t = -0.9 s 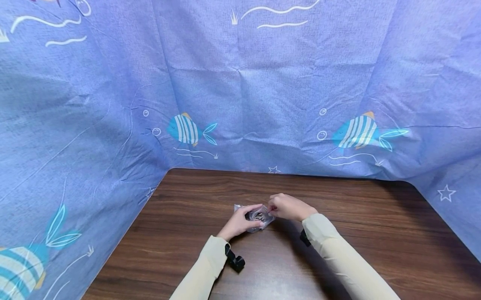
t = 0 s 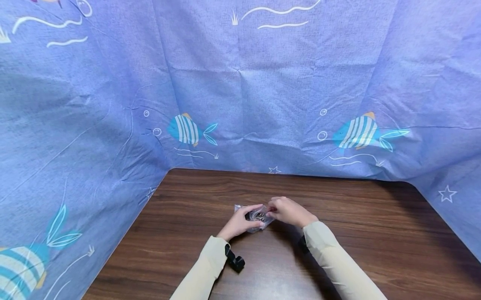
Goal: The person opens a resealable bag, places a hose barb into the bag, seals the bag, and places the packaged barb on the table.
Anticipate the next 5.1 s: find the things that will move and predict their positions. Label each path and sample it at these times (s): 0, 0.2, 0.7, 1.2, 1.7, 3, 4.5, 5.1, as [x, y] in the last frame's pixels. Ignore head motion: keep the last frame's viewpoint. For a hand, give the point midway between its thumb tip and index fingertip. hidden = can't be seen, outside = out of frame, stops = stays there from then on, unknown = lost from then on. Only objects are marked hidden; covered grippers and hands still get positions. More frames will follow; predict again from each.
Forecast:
clear resealable plastic bag: [260, 217] [260, 219] [260, 218] [260, 219] [259, 220] [264, 220] [272, 210] [271, 210]
left hand: [264, 215] [263, 214] [259, 205] [264, 207] [264, 211] [262, 201] [261, 196] [261, 196]
right hand: [267, 215] [267, 214] [269, 220] [266, 232] [267, 231] [285, 211] [286, 199] [287, 199]

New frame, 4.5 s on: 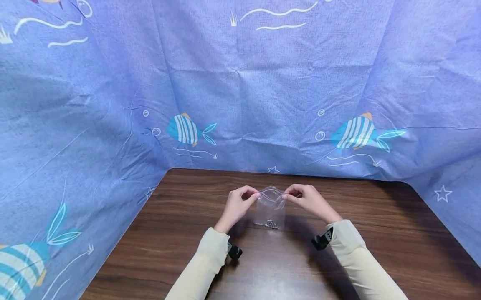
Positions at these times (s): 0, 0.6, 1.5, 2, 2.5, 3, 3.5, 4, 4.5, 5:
right hand: [284, 198] [285, 198] [281, 201] [281, 200] stops

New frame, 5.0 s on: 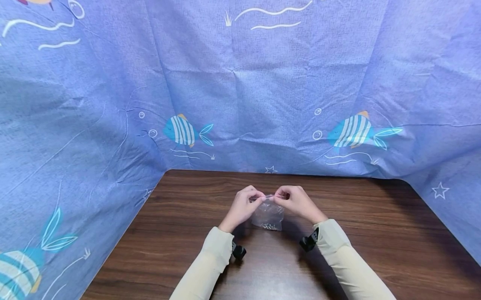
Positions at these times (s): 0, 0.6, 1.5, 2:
clear resealable plastic bag: [268, 214] [268, 213] [274, 226] [273, 220]
right hand: [275, 201] [278, 200] [285, 211] [282, 202]

